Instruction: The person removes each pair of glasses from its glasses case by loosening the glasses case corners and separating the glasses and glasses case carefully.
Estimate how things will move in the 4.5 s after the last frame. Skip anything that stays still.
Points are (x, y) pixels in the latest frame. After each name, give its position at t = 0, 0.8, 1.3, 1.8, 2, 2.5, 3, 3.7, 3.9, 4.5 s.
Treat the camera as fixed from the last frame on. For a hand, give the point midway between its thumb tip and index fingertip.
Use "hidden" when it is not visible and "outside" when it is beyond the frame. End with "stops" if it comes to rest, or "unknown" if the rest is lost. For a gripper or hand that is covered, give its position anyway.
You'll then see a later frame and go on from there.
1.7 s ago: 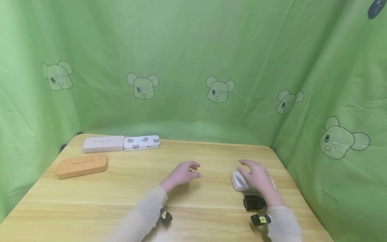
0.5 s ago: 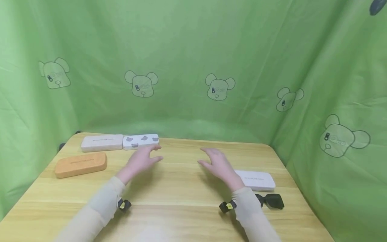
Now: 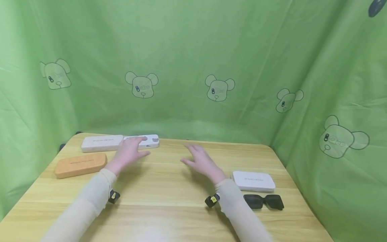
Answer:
white bear-patterned glasses case: (142, 141) (142, 141) (142, 141) (141, 141) (141, 141) (140, 140) (144, 138) (145, 138) (147, 138) (153, 141)
left hand: (159, 144) (147, 141) (143, 141) (143, 142) (143, 142) (143, 139) (146, 138) (148, 138) (150, 138) (155, 140)
right hand: (192, 150) (172, 147) (166, 144) (165, 143) (164, 142) (163, 141) (165, 139) (167, 139) (169, 138) (174, 141)

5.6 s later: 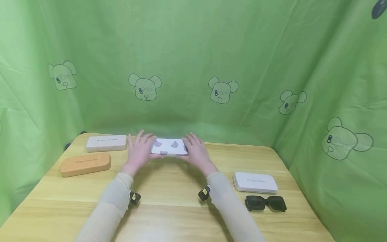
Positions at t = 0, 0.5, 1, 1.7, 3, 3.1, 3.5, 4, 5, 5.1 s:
white bear-patterned glasses case: (169, 147) (177, 150) (184, 155) (193, 163) (208, 175) (209, 176) (211, 177) (214, 179) stops
left hand: (170, 146) (177, 148) (185, 152) (193, 161) (206, 174) (207, 174) (209, 176) (212, 177) (212, 174) (212, 173)
right hand: (190, 147) (197, 150) (205, 155) (212, 163) (226, 175) (226, 176) (229, 177) (232, 178) (232, 177) (230, 176)

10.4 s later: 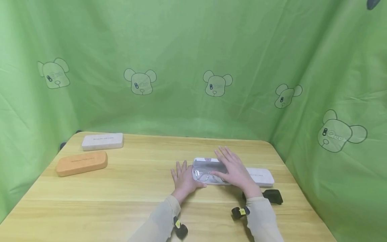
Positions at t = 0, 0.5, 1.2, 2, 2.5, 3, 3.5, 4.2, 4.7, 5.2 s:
right hand: (223, 160) (224, 158) (225, 165) (221, 170) stops

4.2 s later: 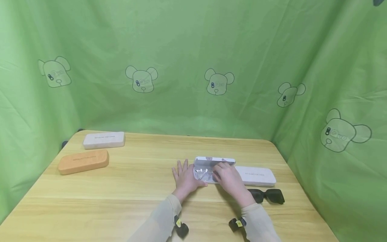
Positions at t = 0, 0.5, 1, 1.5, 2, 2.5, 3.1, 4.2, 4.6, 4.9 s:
thin metal-framed clear glasses: (213, 174) (213, 174) (215, 173) (216, 173) (219, 174) (221, 182) (221, 190) (221, 193) stops
right hand: (222, 172) (222, 172) (224, 170) (224, 169) (228, 172) (231, 178) (231, 184) (229, 188) stops

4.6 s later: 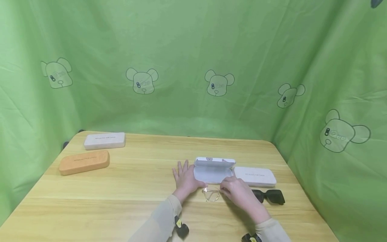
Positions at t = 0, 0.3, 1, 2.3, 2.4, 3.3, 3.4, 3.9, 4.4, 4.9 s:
right hand: (229, 189) (229, 189) (230, 183) (226, 156) (225, 156) (223, 158) (223, 158) (223, 164) (223, 169) (223, 173)

